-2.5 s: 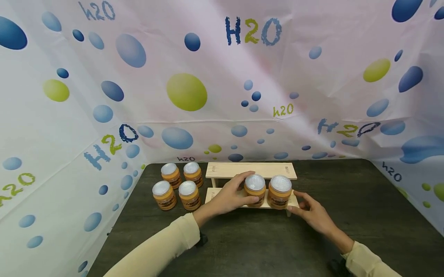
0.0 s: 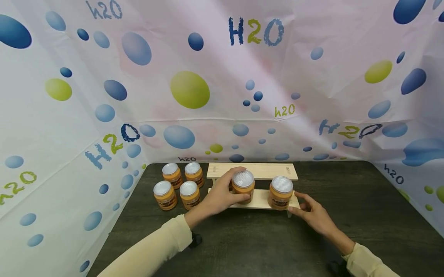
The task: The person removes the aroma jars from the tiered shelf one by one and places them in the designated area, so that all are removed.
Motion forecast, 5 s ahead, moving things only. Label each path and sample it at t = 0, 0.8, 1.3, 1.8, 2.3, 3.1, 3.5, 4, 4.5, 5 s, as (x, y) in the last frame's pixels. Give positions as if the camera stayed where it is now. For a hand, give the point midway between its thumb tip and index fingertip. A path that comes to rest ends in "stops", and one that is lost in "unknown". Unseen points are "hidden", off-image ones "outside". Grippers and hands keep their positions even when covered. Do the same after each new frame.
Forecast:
orange aroma jar with white lid: (243, 187) (211, 186) (205, 183) (204, 185) (202, 187) (201, 189) (198, 190) (196, 193) (190, 203) (186, 211)
left hand: (247, 182) (215, 181) (210, 178) (208, 180) (206, 182) (205, 185) (203, 185) (201, 189) (194, 198) (190, 207)

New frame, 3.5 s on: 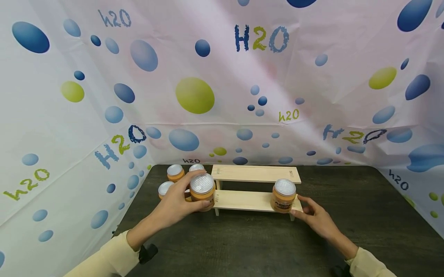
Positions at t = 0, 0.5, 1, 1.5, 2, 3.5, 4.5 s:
orange aroma jar with white lid: (203, 192) (200, 195) (194, 205) (190, 212) (190, 217) stops
left hand: (207, 187) (205, 191) (198, 199) (194, 208) (193, 212) (189, 211) (264, 169)

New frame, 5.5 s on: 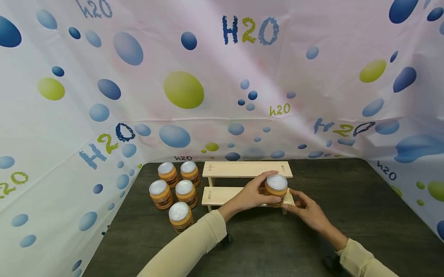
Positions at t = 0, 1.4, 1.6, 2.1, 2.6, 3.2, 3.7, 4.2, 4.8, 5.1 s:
orange aroma jar with white lid: (275, 190) (273, 188) (267, 183) (244, 171) (230, 170) (216, 172) (210, 176) (206, 177) (197, 181) (193, 183)
left hand: (278, 184) (278, 183) (273, 179) (249, 167) (234, 165) (220, 167) (214, 170) (210, 170) (201, 175) (198, 177)

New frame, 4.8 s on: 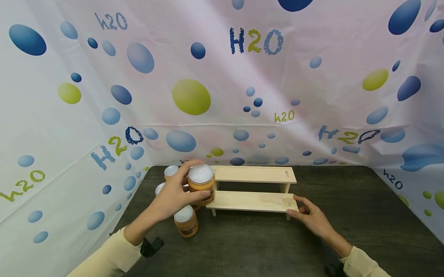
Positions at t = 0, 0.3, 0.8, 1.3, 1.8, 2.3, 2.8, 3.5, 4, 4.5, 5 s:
orange aroma jar with white lid: (202, 184) (198, 186) (193, 186) (188, 188) (180, 190) (174, 190) (168, 193) (163, 194) (161, 195) (159, 198) (158, 201)
left hand: (206, 178) (203, 180) (198, 180) (192, 180) (183, 182) (177, 182) (170, 185) (164, 185) (163, 188) (161, 190) (161, 194)

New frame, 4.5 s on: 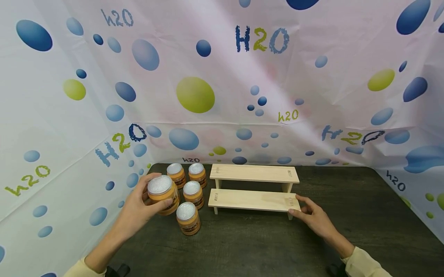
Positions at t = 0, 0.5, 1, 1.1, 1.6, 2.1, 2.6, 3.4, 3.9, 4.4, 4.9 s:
orange aroma jar with white lid: (162, 195) (162, 198) (159, 200) (159, 201) (156, 204) (155, 207) (155, 209) (156, 212) (158, 213) stops
left hand: (165, 188) (164, 191) (161, 193) (160, 193) (157, 195) (156, 198) (156, 200) (157, 205) stops

